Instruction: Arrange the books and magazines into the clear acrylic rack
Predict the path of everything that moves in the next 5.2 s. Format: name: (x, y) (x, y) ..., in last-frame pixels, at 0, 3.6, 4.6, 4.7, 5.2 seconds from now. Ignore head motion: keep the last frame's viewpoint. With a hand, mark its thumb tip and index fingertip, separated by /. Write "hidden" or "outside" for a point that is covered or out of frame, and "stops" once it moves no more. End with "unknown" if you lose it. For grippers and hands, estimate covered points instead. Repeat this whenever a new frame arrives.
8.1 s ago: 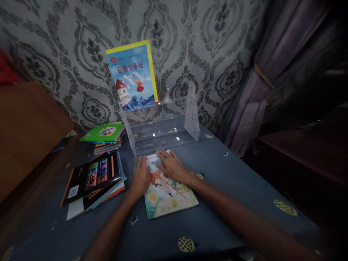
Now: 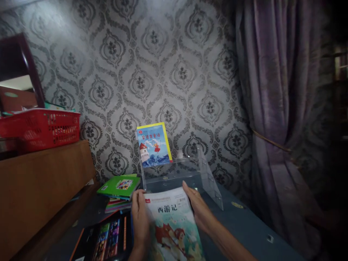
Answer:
Journey to the West book with white and teal illustrated cover: (173, 233) (179, 249) outside outside outside
left hand: (140, 191)/(144, 190) (155, 235)/(162, 241) (155, 245)/(161, 248) (155, 244)/(161, 248) (153, 242)/(160, 246)
right hand: (180, 181)/(182, 197) (200, 258)/(185, 243) (172, 241)/(165, 238) (178, 239)/(171, 235) (191, 241)/(182, 236)

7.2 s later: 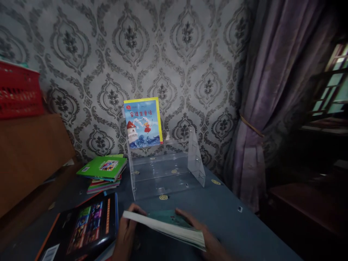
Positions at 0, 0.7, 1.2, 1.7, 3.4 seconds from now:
Journey to the West book with white and teal illustrated cover: (165, 225) hidden hidden (156, 200) (143, 115)

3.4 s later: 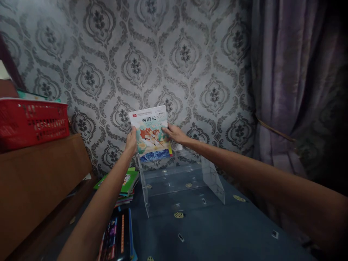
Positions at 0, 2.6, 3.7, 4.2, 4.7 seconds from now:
Journey to the West book with white and teal illustrated cover: (151, 131) (152, 140) stops
left hand: (134, 126)/(142, 127) (143, 161)/(147, 161) unknown
right hand: (159, 128)/(161, 130) (172, 180)/(167, 177) unknown

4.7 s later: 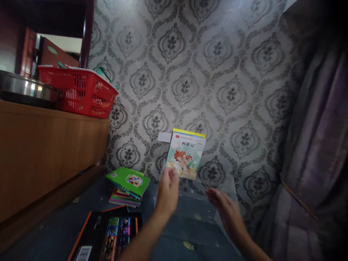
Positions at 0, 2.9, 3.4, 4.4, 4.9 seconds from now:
left hand: (174, 177)/(176, 172) (169, 164)/(168, 158) (169, 164)/(168, 159) unknown

